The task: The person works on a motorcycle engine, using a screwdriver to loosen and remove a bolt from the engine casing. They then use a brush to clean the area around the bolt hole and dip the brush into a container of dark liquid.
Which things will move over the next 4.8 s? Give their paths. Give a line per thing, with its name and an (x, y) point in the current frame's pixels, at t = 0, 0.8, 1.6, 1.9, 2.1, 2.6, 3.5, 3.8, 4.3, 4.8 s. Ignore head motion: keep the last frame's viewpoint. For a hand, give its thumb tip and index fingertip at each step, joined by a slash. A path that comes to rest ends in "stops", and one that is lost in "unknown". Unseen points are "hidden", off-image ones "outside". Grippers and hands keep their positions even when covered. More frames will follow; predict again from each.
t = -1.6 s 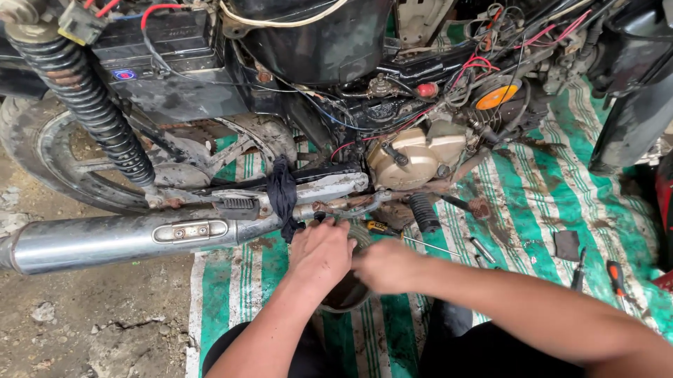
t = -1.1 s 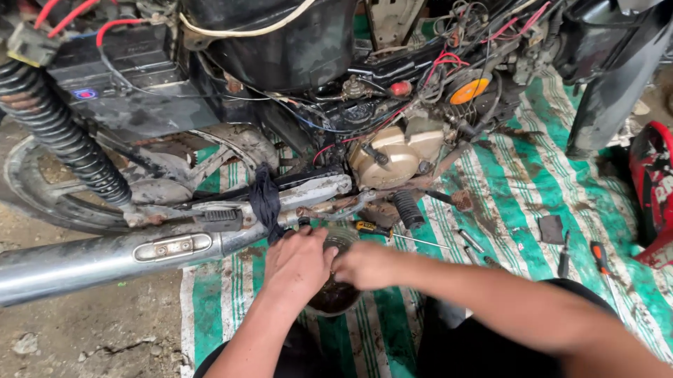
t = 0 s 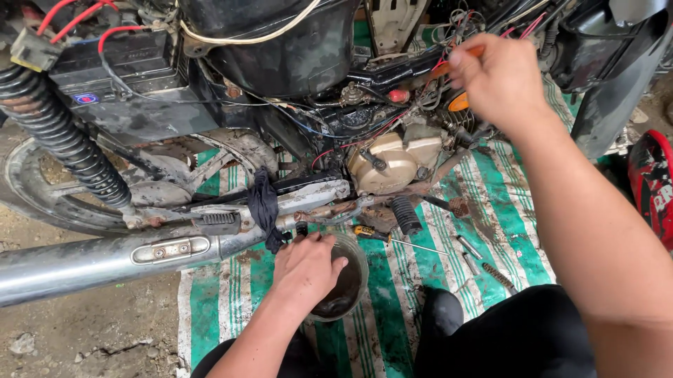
orange-handled brush: (444, 68) (449, 88) hidden hidden hidden (428, 102) (432, 61) (428, 58) (375, 67) (379, 64)
right hand: (460, 60)/(459, 64) (459, 82)/(459, 85) (406, 231)/(393, 225) (318, 282)/(324, 280) (320, 282)/(328, 282) (449, 98)/(445, 96) (440, 49)/(446, 48) (429, 41)/(434, 41) (378, 53)/(385, 56) (377, 62)/(384, 57)

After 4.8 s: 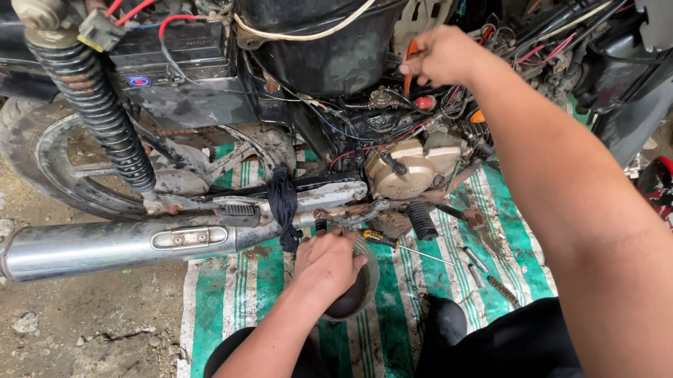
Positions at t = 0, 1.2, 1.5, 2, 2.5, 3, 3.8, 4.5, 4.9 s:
orange-handled brush: (408, 73) (420, 72) (417, 72) (406, 56) hidden hidden (428, 72) (418, 110) (411, 106)
right hand: (406, 71)/(413, 67) (421, 68)/(425, 65) (412, 69)/(416, 66) (414, 68)/(416, 62) (368, 301)/(366, 302) (345, 289)/(346, 282) (437, 53)/(436, 55) (417, 112)/(416, 106) (408, 112)/(407, 104)

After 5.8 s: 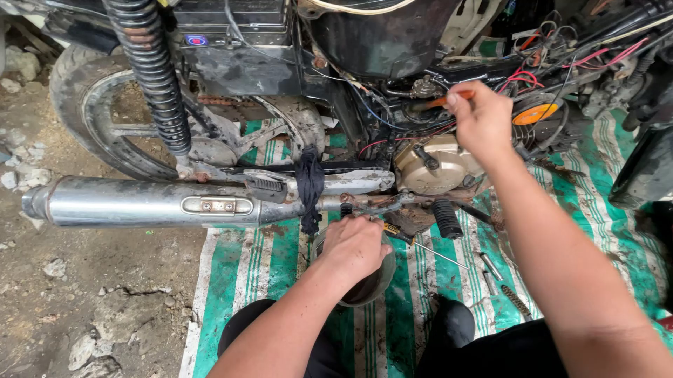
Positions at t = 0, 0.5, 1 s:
orange-handled brush: (440, 102) (445, 104) (468, 155)
right hand: (453, 95)/(452, 93) (454, 99)/(452, 95) (477, 171)/(471, 159)

